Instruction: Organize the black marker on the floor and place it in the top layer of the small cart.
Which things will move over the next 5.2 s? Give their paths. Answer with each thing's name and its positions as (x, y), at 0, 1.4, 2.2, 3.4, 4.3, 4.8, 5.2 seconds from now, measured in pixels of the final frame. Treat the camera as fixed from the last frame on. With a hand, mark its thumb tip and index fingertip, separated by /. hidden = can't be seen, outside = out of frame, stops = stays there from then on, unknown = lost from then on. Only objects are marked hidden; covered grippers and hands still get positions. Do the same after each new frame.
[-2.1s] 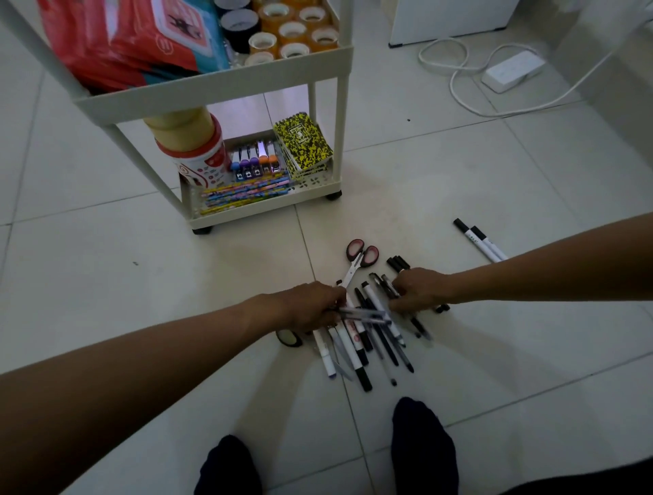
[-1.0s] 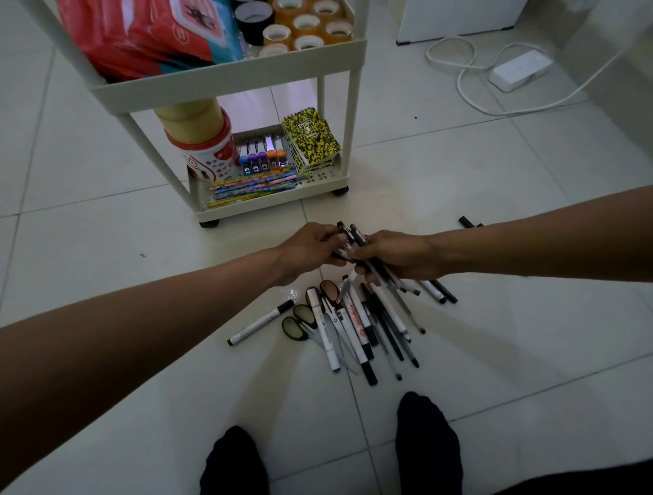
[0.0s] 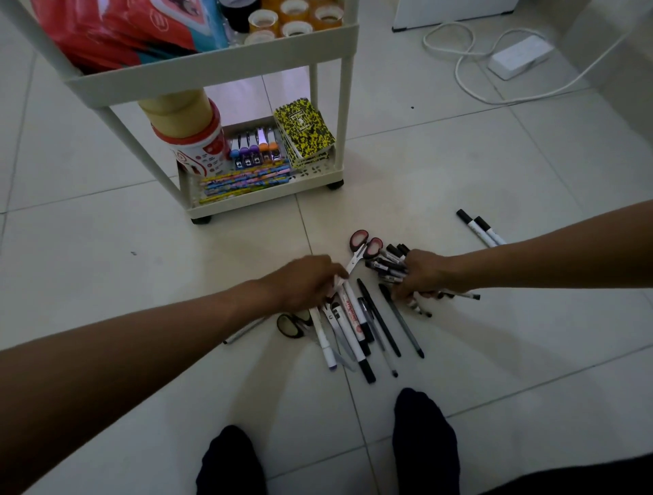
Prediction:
bunch of black pens: (406, 276) (372, 294) (396, 290) (391, 263) (395, 261) (442, 231) (416, 261)
left hand: (331, 283)/(347, 274) (312, 267)/(320, 265) (327, 286)/(327, 281) (359, 269)/(352, 241) (354, 280)/(359, 279) (366, 342)/(378, 332) (378, 321)/(384, 317)
right hand: (396, 300)/(407, 294) (371, 323)/(390, 305) (374, 318)/(388, 304) (357, 264)/(360, 270) (363, 257)/(368, 263) (414, 249)/(432, 249) (409, 284)/(424, 271)

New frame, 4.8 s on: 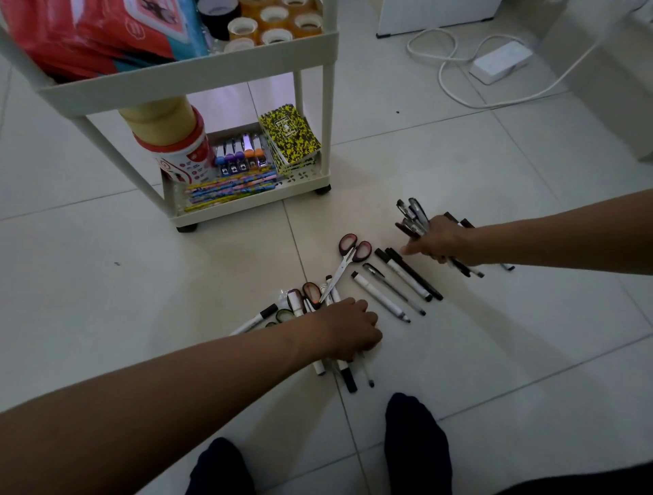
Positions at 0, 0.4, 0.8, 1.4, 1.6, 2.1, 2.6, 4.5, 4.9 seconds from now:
bunch of black pens: (428, 234) (404, 264) (400, 270) (389, 283) (401, 269) (449, 238) (422, 264) (398, 262) (393, 260)
left hand: (356, 347)/(368, 337) (367, 326)/(373, 322) (361, 305)/(366, 299) (364, 280)/(361, 278) (371, 277)/(365, 272) (345, 265)/(350, 264) (299, 260)/(308, 259) (399, 229)/(403, 242) (394, 228)/(400, 238)
right hand: (401, 253)/(419, 252) (397, 288)/(413, 275) (389, 298)/(399, 294) (365, 295)/(364, 293) (380, 281)/(391, 286) (431, 253)/(441, 258) (404, 292)/(428, 286) (382, 270)/(376, 273) (367, 273)/(371, 282)

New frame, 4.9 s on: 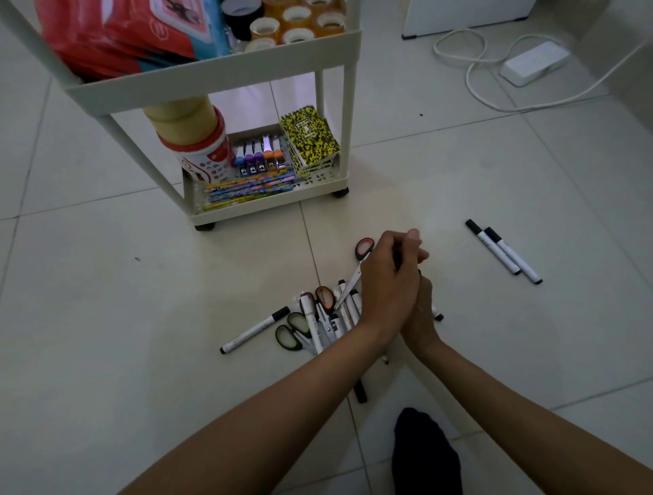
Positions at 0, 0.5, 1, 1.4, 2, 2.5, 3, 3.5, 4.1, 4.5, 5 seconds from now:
bunch of black pens: (410, 267) (417, 270) (382, 209) (336, 33) hidden hidden outside outside outside outside hidden
left hand: (412, 234)/(419, 245) (424, 215)/(417, 228) (396, 206)/(388, 195) (341, 2)/(348, 42) unknown
right hand: (382, 280)/(386, 289) (380, 277)/(387, 287) (371, 231)/(359, 227) (331, 93)/(316, 94) unknown

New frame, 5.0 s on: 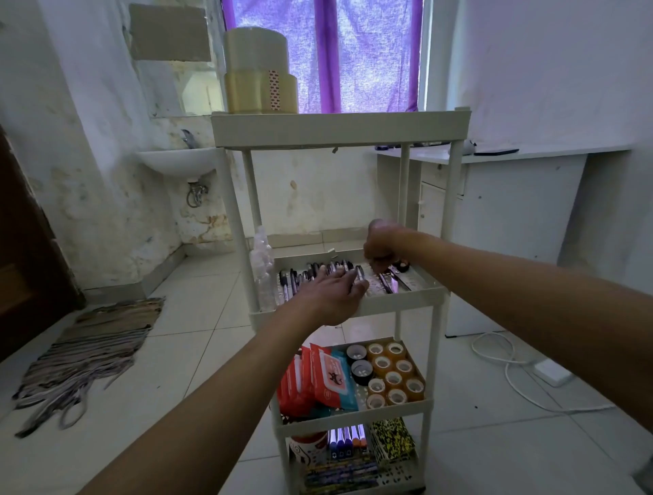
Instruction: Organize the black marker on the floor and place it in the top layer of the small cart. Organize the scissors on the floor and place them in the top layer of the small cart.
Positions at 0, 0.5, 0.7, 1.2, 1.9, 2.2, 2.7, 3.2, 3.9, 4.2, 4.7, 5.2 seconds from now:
bunch of black pens: (337, 272) (340, 273) (339, 271) (333, 274) (337, 288) (339, 297) hidden hidden hidden hidden hidden hidden
left hand: (365, 282)/(353, 267) (368, 285)/(358, 280) (370, 286)/(360, 274) (365, 284)/(335, 272) (372, 273)/(360, 280) (387, 329)/(384, 335) (421, 480)/(415, 483) outside outside outside outside outside
right hand: (375, 254)/(373, 254) (372, 282)/(377, 275) (363, 279)/(370, 271) (360, 279)/(361, 277) (369, 259)/(370, 260) (404, 308)/(399, 308) (432, 478)/(431, 475) outside outside outside outside outside

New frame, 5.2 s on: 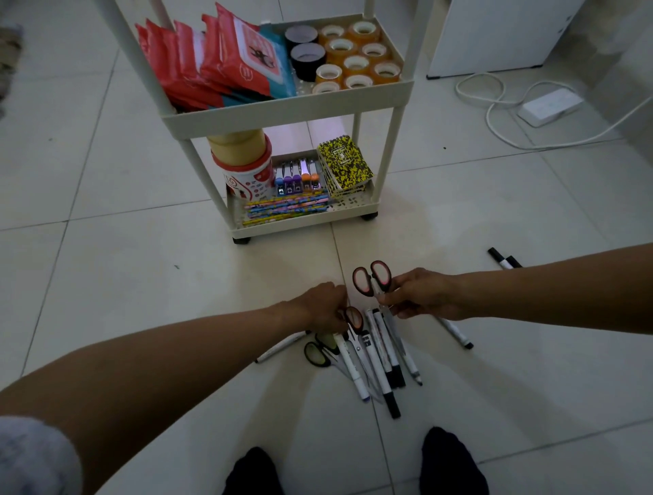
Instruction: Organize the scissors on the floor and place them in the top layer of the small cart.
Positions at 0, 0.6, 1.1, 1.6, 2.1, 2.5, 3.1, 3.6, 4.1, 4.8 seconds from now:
red and black scissors: (377, 294) (371, 302) (374, 294) (379, 302) (380, 299) (381, 296) (378, 297) (373, 295) (371, 291) (376, 221)
red and black scissors: (353, 331) (358, 331) (364, 295) (366, 304) (370, 301) (379, 298) (376, 299) (371, 299) (370, 293) (373, 224)
green and black scissors: (332, 357) (332, 357) (332, 357) (332, 357) (332, 357) (332, 357) (330, 360) (367, 310) (374, 292) (371, 227)
left hand: (348, 326)/(339, 306) (356, 322)/(341, 317) (357, 278)/(360, 284) (358, 280)/(365, 288) (368, 270)/(373, 282) (350, 270)/(358, 292) (317, 357)/(331, 331) (353, 297)/(356, 288) (365, 270)/(356, 255) (366, 187)/(365, 216)
right hand: (379, 302)/(379, 301) (375, 308)/(376, 308) (373, 299)/(369, 303) (366, 308)/(368, 318) (363, 298)/(361, 310) (369, 300)/(373, 308) (377, 301)/(370, 319) (378, 307)/(366, 323) (378, 287)/(375, 305) (363, 213)/(361, 256)

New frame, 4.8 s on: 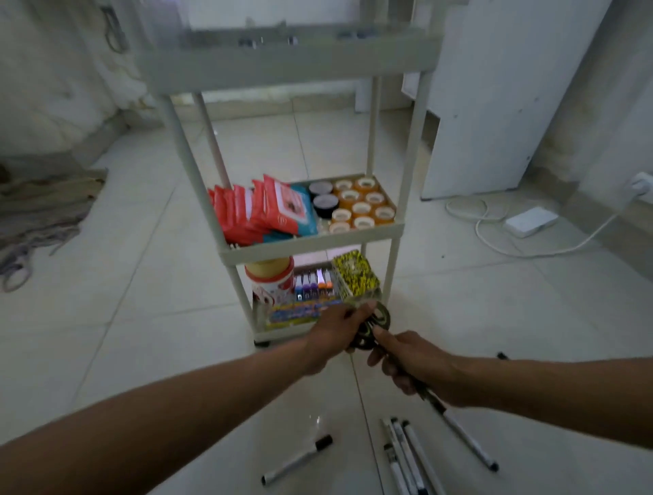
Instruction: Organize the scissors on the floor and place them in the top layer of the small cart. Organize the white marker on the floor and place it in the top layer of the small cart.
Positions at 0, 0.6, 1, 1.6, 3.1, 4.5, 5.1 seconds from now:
red and black scissors: (382, 337) (385, 188) outside outside (349, 28) (348, 14) hidden
red and black scissors: (380, 339) (383, 190) outside outside (355, 33) (359, 12) hidden
green and black scissors: (380, 336) (389, 177) outside outside (366, 28) (375, 11) hidden
left hand: (374, 300)/(374, 324) (395, 161)/(390, 168) outside outside (354, 49)/(353, 38) (354, 254)/(350, 252) (334, 414)/(325, 401)
right hand: (373, 323)/(372, 362) (390, 179)/(377, 222) outside/(386, 30) outside outside/(364, 7) (376, 250)/(380, 255) (412, 408)/(407, 401)

